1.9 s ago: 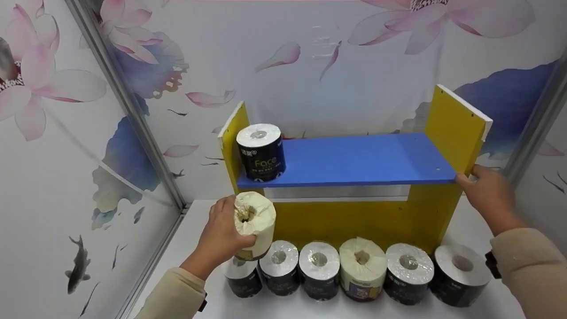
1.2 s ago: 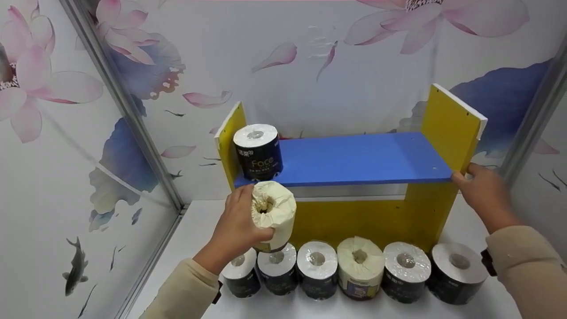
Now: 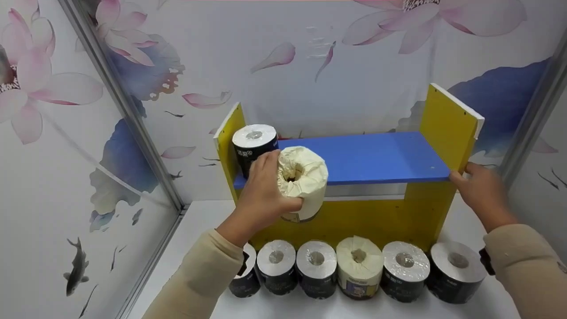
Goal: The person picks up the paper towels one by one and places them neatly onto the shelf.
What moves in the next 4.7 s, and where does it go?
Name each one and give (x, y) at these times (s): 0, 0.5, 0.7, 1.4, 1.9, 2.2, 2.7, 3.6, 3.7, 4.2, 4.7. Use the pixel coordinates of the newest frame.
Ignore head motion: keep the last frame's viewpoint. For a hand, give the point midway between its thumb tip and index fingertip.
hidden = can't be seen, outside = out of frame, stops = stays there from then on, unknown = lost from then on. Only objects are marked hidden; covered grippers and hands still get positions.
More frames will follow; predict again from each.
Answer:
cream-wrapped paper roll: (301, 183) (302, 167) (301, 162) (301, 154) (304, 152) stops
left hand: (295, 175) (297, 157) (297, 151) (297, 141) (302, 139) (304, 138) (307, 134) stops

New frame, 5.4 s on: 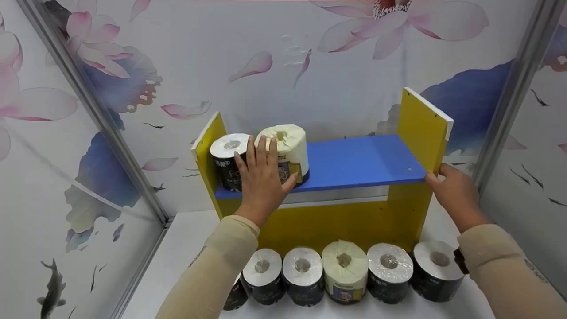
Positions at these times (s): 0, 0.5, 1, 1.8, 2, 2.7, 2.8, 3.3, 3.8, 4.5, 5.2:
black-wrapped paper roll: (237, 295) (237, 295) (237, 295) (237, 295) (237, 295) (237, 295) (237, 295) (237, 295) (237, 295) (211, 287) (211, 286)
left hand: (290, 157) (277, 180) (255, 206) (223, 228) (219, 233) unknown

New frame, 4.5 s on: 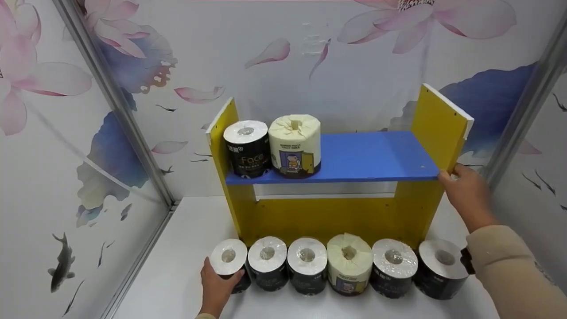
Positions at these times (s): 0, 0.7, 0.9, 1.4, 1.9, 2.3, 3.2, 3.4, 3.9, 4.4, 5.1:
black-wrapped paper roll: (231, 266) (231, 265) (231, 264) (231, 264) (231, 265) (231, 266) (228, 269) (227, 269) (225, 268) (225, 263) (224, 249)
left hand: (230, 263) (232, 262) (233, 262) (233, 262) (232, 264) (232, 264) (229, 265) (229, 265) (226, 265) (224, 260) (222, 247)

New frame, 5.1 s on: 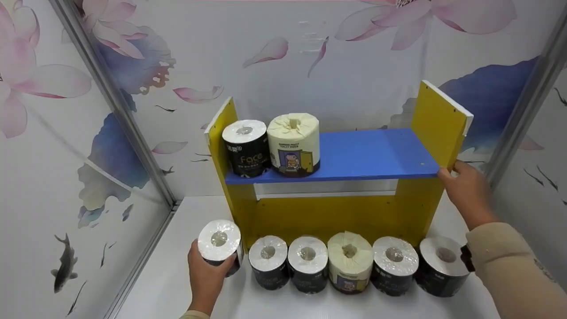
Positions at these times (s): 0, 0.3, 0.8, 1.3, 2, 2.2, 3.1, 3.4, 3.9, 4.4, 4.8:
black-wrapped paper roll: (221, 249) (223, 244) (226, 240) (239, 236) (270, 223) (278, 217) (311, 200) (318, 192) (330, 179) (337, 167) (346, 162)
left hand: (222, 247) (224, 243) (228, 239) (239, 235) (270, 221) (277, 216) (310, 199) (317, 191) (327, 178) (335, 164) (343, 155)

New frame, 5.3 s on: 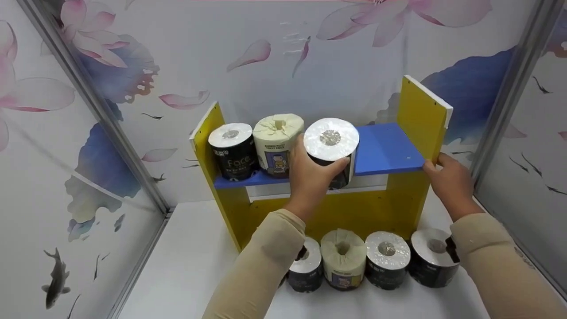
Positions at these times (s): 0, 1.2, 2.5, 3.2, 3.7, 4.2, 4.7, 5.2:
black-wrapped paper roll: (330, 153) (338, 148) (337, 145) (336, 143) stops
left hand: (328, 146) (339, 138) (340, 133) (339, 131) (339, 130) stops

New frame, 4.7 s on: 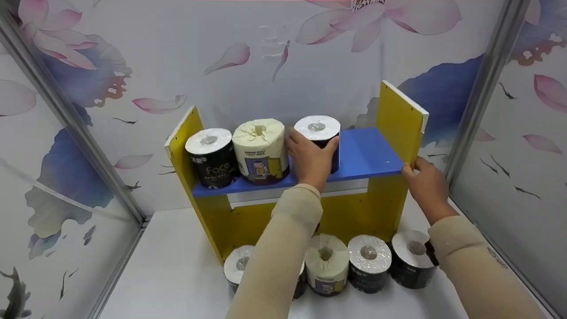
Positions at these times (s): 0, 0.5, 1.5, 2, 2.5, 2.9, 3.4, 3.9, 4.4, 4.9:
left hand: (317, 132) (320, 131) (319, 155) (304, 168) (295, 177) (279, 181) (253, 183) (232, 192) (217, 202) (202, 204)
right hand: (408, 166) (409, 166) (410, 164) (409, 164) (410, 165) (410, 168) (412, 181) (404, 194) (386, 209) (366, 223)

